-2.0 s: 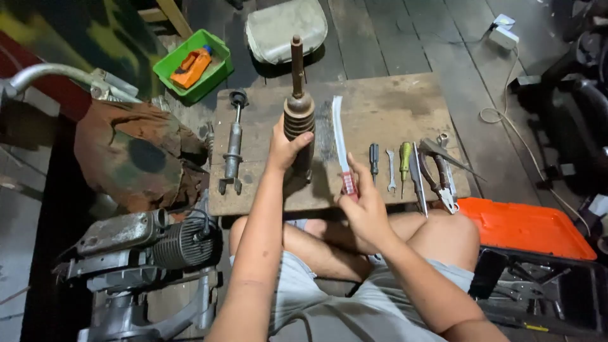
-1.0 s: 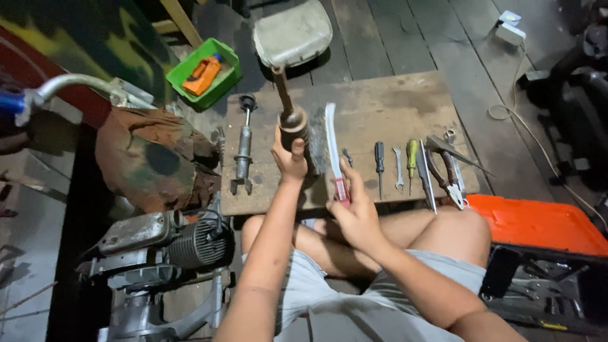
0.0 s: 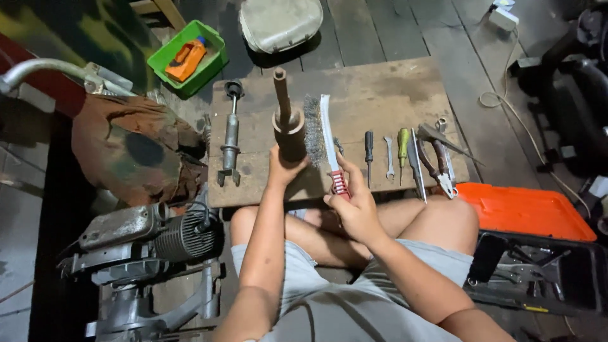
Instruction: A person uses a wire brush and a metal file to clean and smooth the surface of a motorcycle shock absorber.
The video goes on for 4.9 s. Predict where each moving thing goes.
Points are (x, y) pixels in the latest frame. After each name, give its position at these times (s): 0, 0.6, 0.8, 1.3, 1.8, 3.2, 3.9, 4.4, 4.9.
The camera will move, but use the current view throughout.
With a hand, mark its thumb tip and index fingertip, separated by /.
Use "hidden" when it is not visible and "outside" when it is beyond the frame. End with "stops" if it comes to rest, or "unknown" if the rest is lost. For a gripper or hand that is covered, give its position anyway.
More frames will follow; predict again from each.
rusty shock absorber with coil spring: (290, 139) (310, 143) (300, 157) (305, 155) (304, 167) (304, 155) (300, 156) (302, 157) (309, 169)
wire brush with red handle: (330, 150) (363, 156) (366, 151) (376, 147) (341, 157) (346, 155) (337, 145) (335, 137) (339, 154)
left hand: (310, 160)/(297, 144) (304, 168)/(290, 148) (313, 176)/(290, 160) (297, 177)/(281, 161) (300, 188)/(283, 167) (312, 128)/(308, 140) (306, 129)/(302, 138) (309, 137)/(305, 144) (309, 150)/(303, 155)
right hand: (328, 199)/(336, 155) (363, 186)/(368, 156) (361, 175)/(370, 152) (370, 179)/(382, 154) (348, 184)/(346, 163) (353, 185)/(348, 160) (343, 173)/(339, 149) (345, 158)/(338, 140) (351, 177)/(341, 157)

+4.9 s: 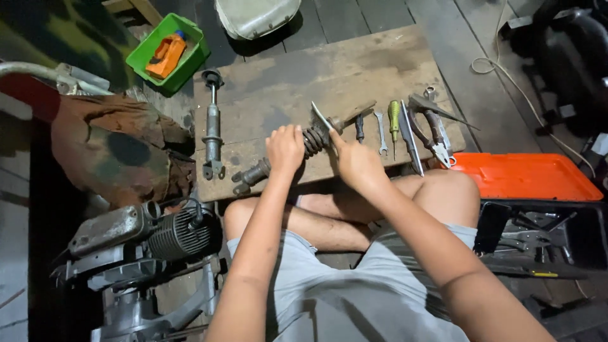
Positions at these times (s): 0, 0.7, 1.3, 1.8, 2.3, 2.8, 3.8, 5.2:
rusty shock absorber with coil spring: (302, 148) (302, 142) (311, 132) (307, 127) (304, 129) (300, 124) (306, 131) (300, 117)
wire brush with red handle: (331, 128) (338, 118) (345, 121) (339, 100) (347, 124) (343, 116) (332, 96) (337, 106)
left hand: (300, 128)/(294, 135) (300, 127)/(297, 135) (310, 110)/(302, 118) (307, 101)/(298, 96) (297, 92)/(290, 91) (295, 86)/(289, 89) (304, 105)/(293, 109) (290, 71)/(283, 71)
right hand: (345, 152)/(333, 132) (350, 142)/(343, 125) (354, 151)/(348, 125) (351, 121)/(341, 104) (354, 154)/(350, 128) (352, 147)/(347, 121) (340, 104)/(341, 110) (347, 136)/(340, 109)

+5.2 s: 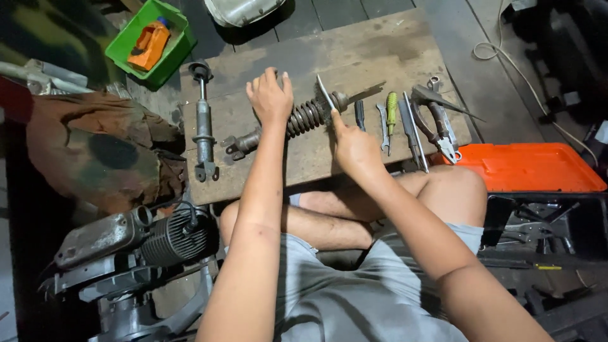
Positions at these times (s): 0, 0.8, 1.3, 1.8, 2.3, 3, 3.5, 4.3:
rusty shock absorber with coil spring: (295, 121) (295, 124) (296, 128) (301, 132) (299, 129) stops
wire brush with red handle: (333, 108) (331, 110) (335, 123) (334, 118) (324, 97) (336, 121) (329, 106) (321, 97)
left hand: (283, 73)/(276, 74) (286, 82)/(280, 83) (292, 101)/(279, 102) (299, 110)/(288, 109) (300, 110)/(287, 108) (288, 100)/(280, 96) (283, 86)/(274, 77) (291, 99)/(276, 87)
right hand: (344, 139)/(337, 112) (342, 139)/(335, 114) (347, 151)/(338, 127) (349, 140)/(339, 123) (333, 110)/(335, 110) (351, 149)/(340, 126) (340, 132)/(332, 110) (331, 113)/(330, 100)

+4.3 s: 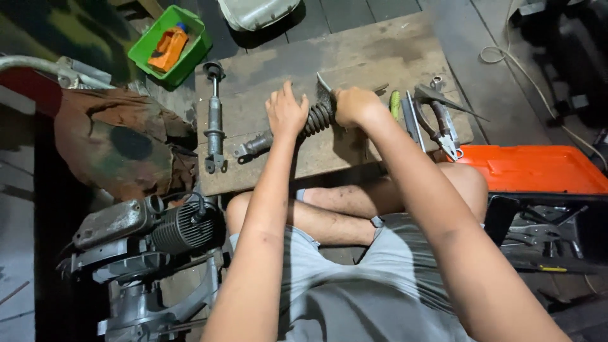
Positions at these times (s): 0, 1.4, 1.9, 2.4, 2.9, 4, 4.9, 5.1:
wire brush with red handle: (333, 94) (345, 106) (340, 107) (336, 99) (336, 111) stops
left hand: (303, 96)/(289, 84) (302, 105)/(296, 102) (303, 104)/(295, 100) stops
right hand: (343, 110)/(342, 97) (355, 134)/(352, 108) (351, 134)/(346, 109) (349, 130)/(341, 99) (340, 146)/(341, 112) (341, 151)/(342, 113) stops

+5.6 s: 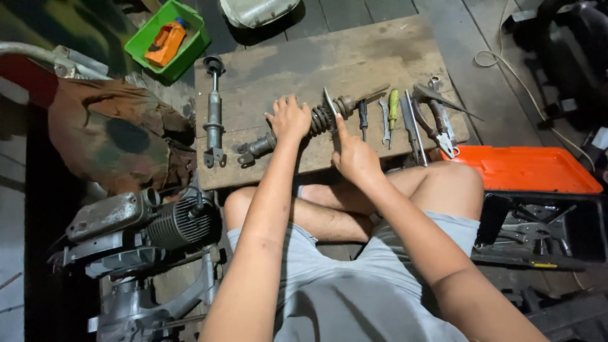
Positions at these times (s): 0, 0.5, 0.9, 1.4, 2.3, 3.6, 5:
wire brush with red handle: (336, 114) (337, 115) (337, 117) (337, 115) (327, 97) (325, 88) (329, 119)
left hand: (302, 104)/(293, 98) (303, 105)/(293, 99) (303, 106)/(293, 100) (303, 107)/(295, 102) (302, 107)/(294, 102) (289, 93)/(283, 87) (288, 94)/(284, 92)
right hand: (339, 154)/(342, 117) (338, 154)/(342, 118) (340, 156)/(342, 120) (340, 153)/(343, 117) (330, 108)/(331, 99) (335, 115)/(328, 85) (337, 143)/(332, 118)

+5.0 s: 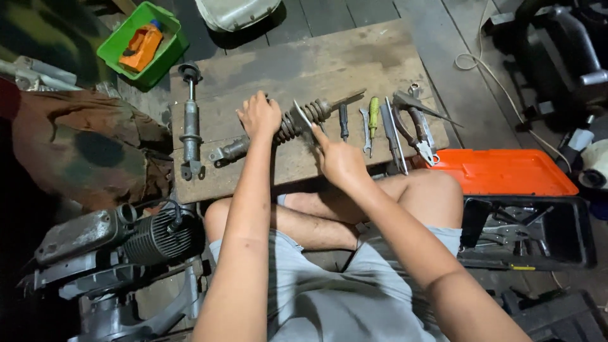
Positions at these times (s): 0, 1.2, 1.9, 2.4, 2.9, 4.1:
wire brush with red handle: (312, 126) (319, 135) (301, 104) (308, 125) (305, 117) (301, 113)
right hand: (321, 150)/(315, 125) (327, 161)/(322, 134) (312, 122)/(304, 107) (323, 154)/(311, 125) (317, 146)/(309, 119) (312, 140)/(306, 114)

